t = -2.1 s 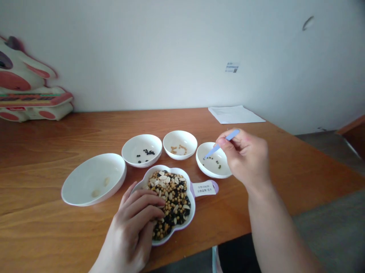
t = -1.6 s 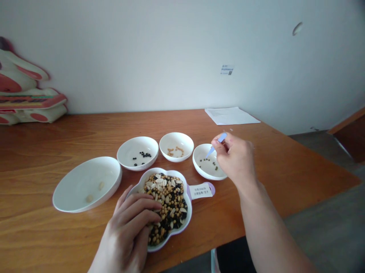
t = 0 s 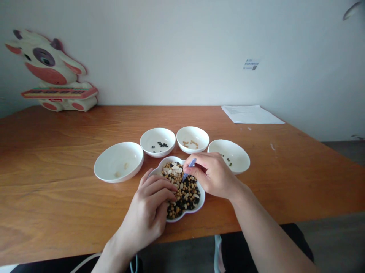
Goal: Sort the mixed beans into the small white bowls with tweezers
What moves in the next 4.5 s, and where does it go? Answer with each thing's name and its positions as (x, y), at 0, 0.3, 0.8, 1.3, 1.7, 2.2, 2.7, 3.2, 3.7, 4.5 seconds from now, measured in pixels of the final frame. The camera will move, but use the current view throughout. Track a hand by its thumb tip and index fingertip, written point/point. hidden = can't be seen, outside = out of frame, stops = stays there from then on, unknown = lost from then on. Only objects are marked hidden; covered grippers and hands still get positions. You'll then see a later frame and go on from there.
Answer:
light blue tweezers: (189, 170) (190, 169) (190, 169) (190, 170) (189, 170) (189, 170) (233, 144) (233, 144) (192, 191) (192, 168)
right hand: (185, 168)/(186, 174) (186, 168)/(187, 174) (187, 168)/(189, 174) (187, 169)/(188, 173) (186, 169)/(187, 174) (186, 168)/(187, 174) (229, 141)/(227, 145) (233, 141)/(231, 145) (188, 190)/(190, 200) (188, 166)/(190, 173)

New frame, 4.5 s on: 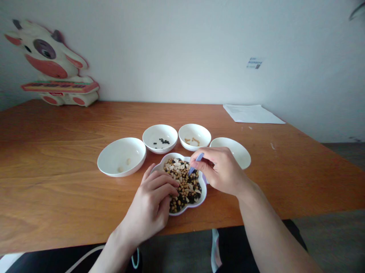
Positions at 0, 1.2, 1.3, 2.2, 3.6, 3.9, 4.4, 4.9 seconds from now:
light blue tweezers: (196, 164) (196, 161) (210, 152) (224, 142) (189, 166) (190, 168) (187, 169) (164, 132)
left hand: (167, 191)/(179, 200) (167, 191)/(179, 200) (167, 191)/(179, 200) (168, 191)/(179, 201) (156, 182)/(168, 180) (159, 185)/(173, 185) stops
right hand: (192, 161)/(193, 168) (194, 157)/(194, 163) (207, 148)/(206, 154) (223, 139)/(219, 143) (185, 167)/(184, 170) (186, 166)/(187, 173) (183, 168)/(184, 173) (158, 128)/(158, 134)

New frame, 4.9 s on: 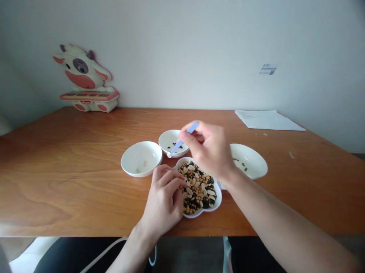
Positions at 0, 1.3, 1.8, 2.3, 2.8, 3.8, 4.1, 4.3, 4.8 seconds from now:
light blue tweezers: (184, 138) (211, 162) (206, 161) (213, 162) (211, 165) (207, 166) (206, 167) (206, 167) (207, 162)
right hand: (180, 134)/(179, 139) (209, 161)/(205, 165) (205, 157)/(206, 163) (209, 156)/(214, 164) (207, 160)/(212, 166) (205, 162)/(206, 169) (203, 163)/(206, 170) (203, 163)/(206, 169) (204, 158)/(205, 166)

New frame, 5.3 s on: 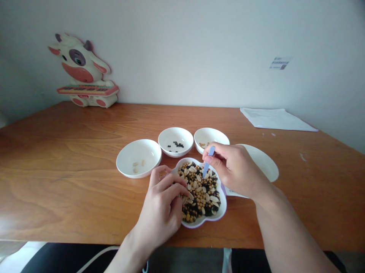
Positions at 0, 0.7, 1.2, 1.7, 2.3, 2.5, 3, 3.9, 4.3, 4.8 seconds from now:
right hand: (206, 156)/(208, 164) (205, 162)/(209, 170) (205, 161)/(210, 170) (204, 163)/(207, 171) (203, 162)/(208, 171) stops

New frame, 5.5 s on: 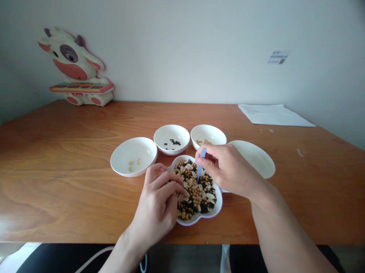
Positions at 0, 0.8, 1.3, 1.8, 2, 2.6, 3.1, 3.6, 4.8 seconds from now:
light blue tweezers: (201, 164) (202, 162) (187, 128) (201, 132) (185, 137) (196, 136) (201, 135) (210, 169) (210, 166)
small black bean: hidden hidden (176, 140) (184, 140) (183, 140) (182, 142) hidden hidden hidden
right hand: (197, 158)/(202, 166) (198, 156)/(203, 165) (186, 122)/(184, 128) (200, 128)/(196, 133) (185, 133)/(181, 138) (192, 133)/(191, 136) (203, 131)/(200, 133) (204, 170)/(206, 177) (207, 164)/(206, 170)

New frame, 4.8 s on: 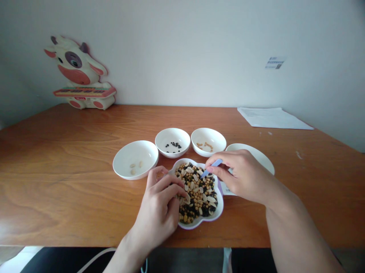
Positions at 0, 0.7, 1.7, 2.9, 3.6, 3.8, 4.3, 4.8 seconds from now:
light blue tweezers: (211, 168) (211, 169) (209, 165) (206, 167) (194, 141) (203, 142) (207, 165) (204, 166)
right hand: (208, 167)/(207, 173) (208, 168)/(206, 173) (207, 164)/(205, 169) (205, 166)/(202, 170) (192, 142)/(189, 142) (200, 143)/(197, 141) (206, 164)/(203, 169) (202, 165)/(200, 171)

